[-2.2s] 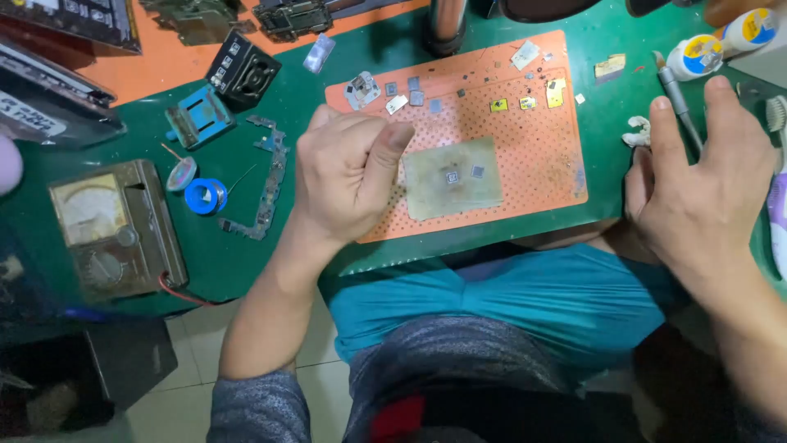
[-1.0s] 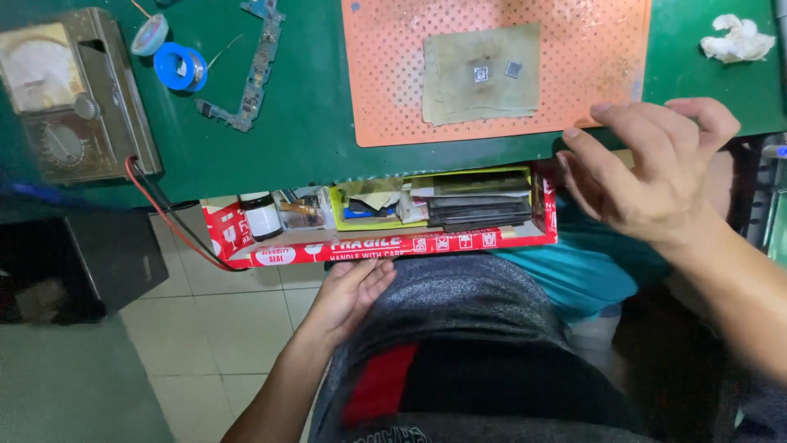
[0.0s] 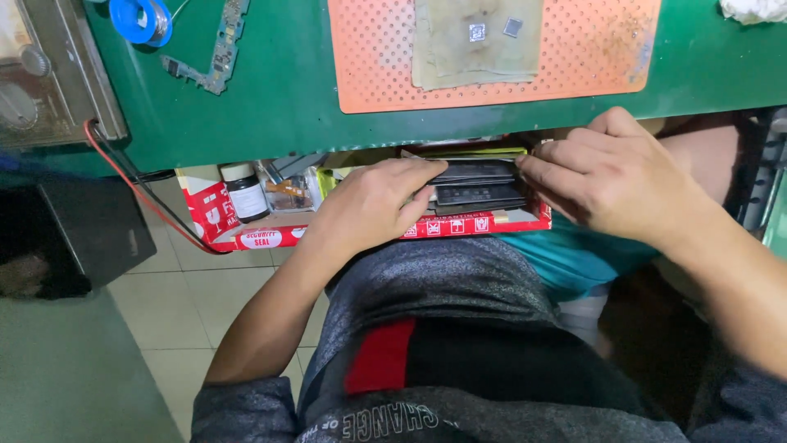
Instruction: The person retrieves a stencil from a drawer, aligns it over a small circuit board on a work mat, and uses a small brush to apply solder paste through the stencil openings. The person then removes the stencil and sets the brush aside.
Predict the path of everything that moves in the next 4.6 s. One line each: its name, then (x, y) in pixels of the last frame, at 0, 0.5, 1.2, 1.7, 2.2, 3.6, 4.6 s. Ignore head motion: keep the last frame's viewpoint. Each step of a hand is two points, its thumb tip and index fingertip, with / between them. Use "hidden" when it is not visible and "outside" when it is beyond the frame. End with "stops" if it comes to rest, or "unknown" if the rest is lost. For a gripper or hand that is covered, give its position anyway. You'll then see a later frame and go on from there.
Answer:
stack of metal stencils: (475, 185) (481, 190) (479, 189) (464, 249) (495, 279) (542, 147) (519, 177)
silver stencil with square grids: hidden hidden hidden hidden (500, 271) (543, 150) (528, 186)
left hand: (428, 192)/(442, 165) (444, 205)/(445, 170) (430, 190)/(433, 182) (414, 232)/(421, 241) (440, 267)/(451, 275) (414, 238)/(402, 192) (518, 182)/(535, 151)
right hand: (525, 181)/(521, 163) (526, 182)/(520, 161) (527, 185)/(520, 164) (538, 206)/(532, 174) (510, 259)/(475, 226) (577, 166)/(585, 126) (582, 170)/(561, 161)

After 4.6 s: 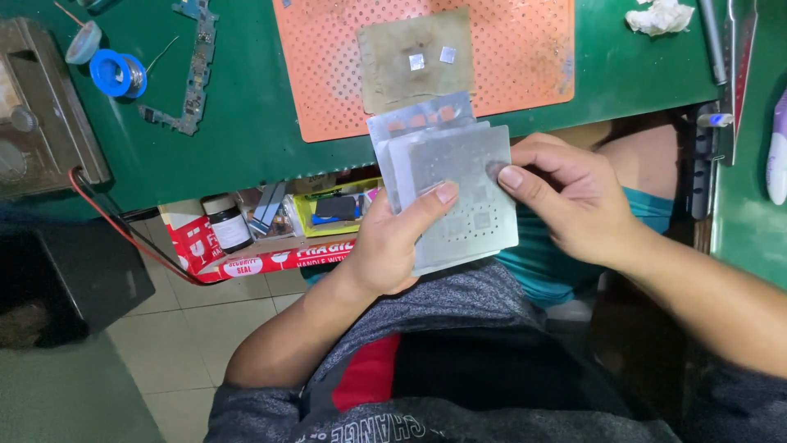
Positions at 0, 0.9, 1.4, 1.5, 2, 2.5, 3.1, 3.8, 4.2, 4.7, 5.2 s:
stack of metal stencils: (445, 187) (418, 194) stops
silver stencil with square grids: (462, 194) (440, 190) (442, 188) (442, 188) (442, 185) (443, 182) (461, 185) (532, 149) (528, 154) stops
left hand: (449, 191)/(466, 163) (415, 208)/(429, 176) (414, 205)/(424, 168) (414, 204)/(424, 168) (413, 203)/(425, 169) (416, 198)/(425, 171) (428, 200)/(428, 174) (406, 214)/(427, 183) (407, 215)/(428, 180) (406, 212)/(427, 178) (403, 209)/(424, 175)
right hand: (506, 176)/(490, 170) (478, 199)/(473, 168) (479, 197)/(476, 162) (481, 199)/(477, 163) (482, 198)/(475, 159) (482, 193)/(474, 158) (504, 160)/(482, 152) (561, 139)/(553, 110) (562, 139)/(549, 113) (558, 137)/(545, 108) (551, 139)/(538, 111)

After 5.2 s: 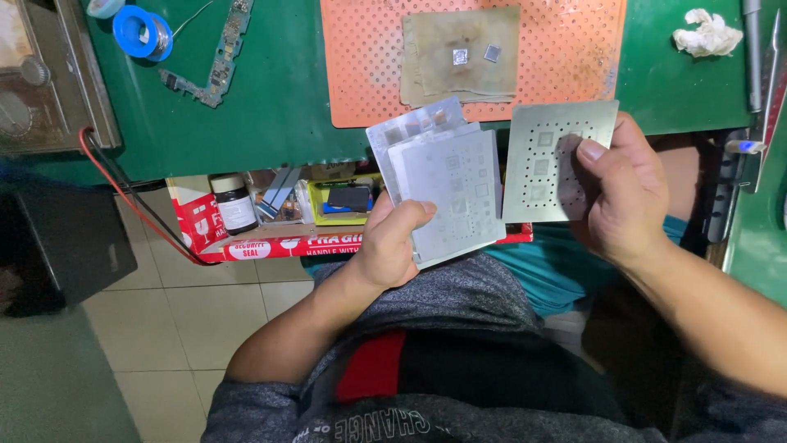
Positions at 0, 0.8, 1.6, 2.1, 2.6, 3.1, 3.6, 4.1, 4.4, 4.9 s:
stack of metal stencils: (440, 188) (439, 187) (436, 184) (434, 182) (428, 180) (424, 179) (309, 112) (224, 95) (113, 138) (496, 202)
silver stencil with square grids: (557, 162) (555, 163) (544, 172) (549, 173) (549, 174) (542, 177) (542, 176) (542, 176) (539, 179) (505, 214)
gray stencil with dotted center strip: (451, 194) (451, 195) (452, 190) (452, 186) (450, 186) (450, 185) (373, 103) (308, 66) (309, 73) (309, 73)
left hand: (428, 204)/(450, 172) (430, 204)/(449, 174) (432, 199)/(449, 163) (431, 198)/(447, 162) (426, 192)/(443, 159) (427, 190)/(442, 156) (351, 124)/(339, 76) (258, 112)/(249, 68) (161, 152)/(121, 97) (486, 243)/(491, 162)
right hand: (588, 148)/(577, 118) (583, 148)/(572, 117) (545, 169)/(553, 134) (551, 169)/(558, 122) (549, 169)/(556, 124) (542, 173)/(551, 129) (544, 170)/(553, 127) (544, 171)/(553, 130) (546, 173)/(551, 133) (513, 228)/(521, 180)

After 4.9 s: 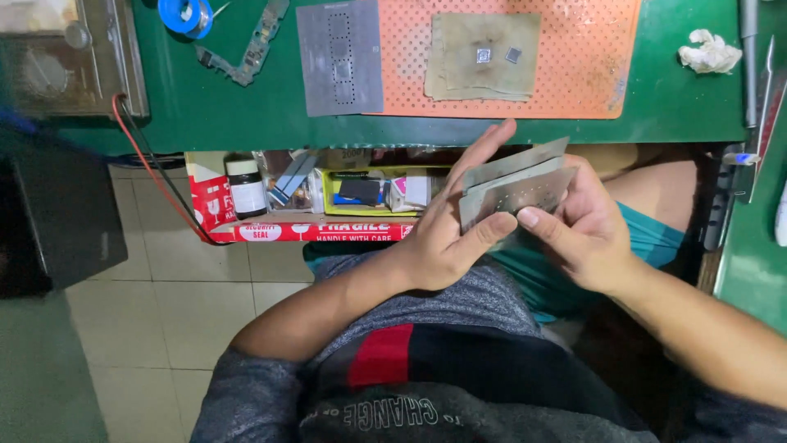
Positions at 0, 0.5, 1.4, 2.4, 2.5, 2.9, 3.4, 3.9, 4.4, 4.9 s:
stack of metal stencils: (514, 185) (450, 198) (442, 183) hidden hidden hidden hidden hidden hidden hidden
left hand: (508, 217)/(515, 143) (391, 243)/(391, 213) (389, 218)/(393, 201) (485, 241)/(489, 242) (472, 198)/(467, 208) (479, 192)/(486, 197) (478, 188)/(487, 191) (479, 183)/(489, 189) stops
right hand: (527, 215)/(536, 171) (456, 207)/(451, 192) (459, 195)/(457, 173) unknown

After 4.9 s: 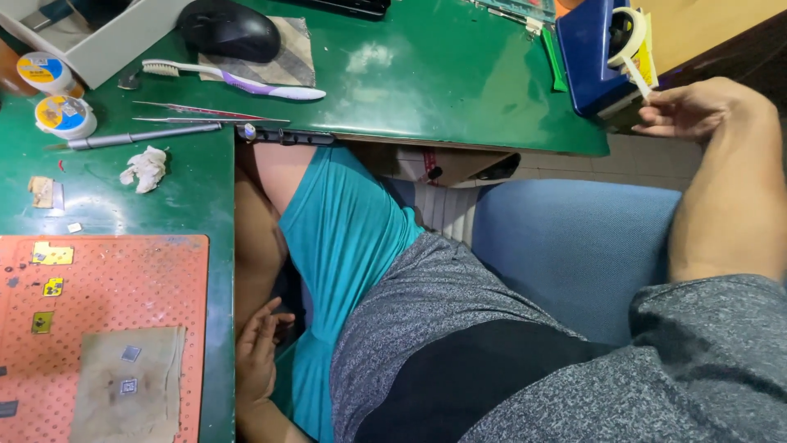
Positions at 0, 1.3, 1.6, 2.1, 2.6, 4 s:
strip of white tape: (639, 80) (206, 433) (210, 436) (229, 367) (223, 329) (233, 343)
small square chip: (128, 386) (128, 386) (128, 386) (128, 386) (120, 381) (270, 306)
left hand: (268, 318)/(277, 300) (285, 391)/(279, 340) (246, 404)/(176, 416) (258, 360)/(191, 352) (92, 417)/(76, 411) (248, 346)/(228, 345)
right hand: (651, 98)/(648, 102) (249, 345)/(216, 367) (246, 352)/(216, 384) (270, 307)/(213, 308) (250, 288)/(207, 285) (254, 302)/(223, 301)

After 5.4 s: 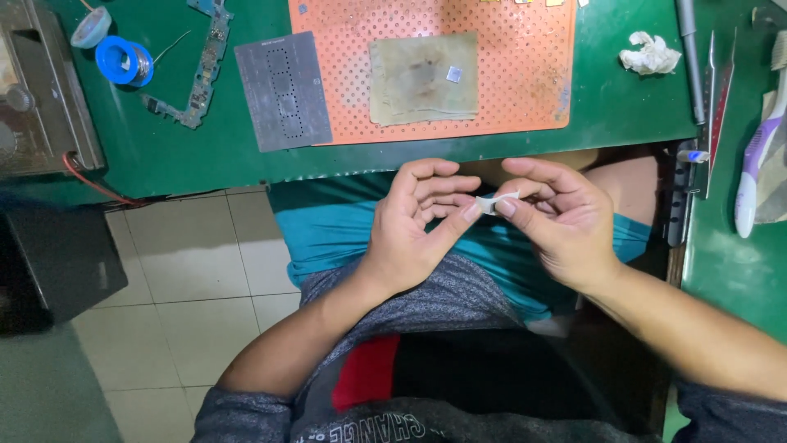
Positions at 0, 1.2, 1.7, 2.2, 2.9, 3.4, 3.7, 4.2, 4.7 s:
gray stencil with dotted center strip: (284, 92) (284, 92) (284, 92) (284, 92) (288, 98) (288, 107) (289, 112) (325, 124) (432, 103)
strip of white tape: (492, 204) (482, 201) (497, 200) (491, 190) (489, 206) (475, 201) (474, 203) (519, 189) (543, 122)
small square chip: (487, 207) (477, 198) (486, 200) (474, 189) (462, 201) (472, 196) (477, 196) (522, 182) (538, 129)
left hand: (475, 209)/(451, 171) (464, 208)/(432, 186) (480, 204)/(453, 182) (476, 68)/(466, 61) (311, 152)/(278, 95) (296, 176)/(229, 114) (312, 169)/(215, 94) (288, 131)/(254, 97) (401, 114)/(349, 90)
right hand: (499, 205)/(511, 160) (512, 199)/(512, 159) (515, 195)/(516, 153) (515, 184)/(514, 153) (511, 203)/(503, 173) (499, 202)/(496, 173) (499, 204)/(497, 174) (549, 190)/(551, 145) (576, 120)/(579, 78)

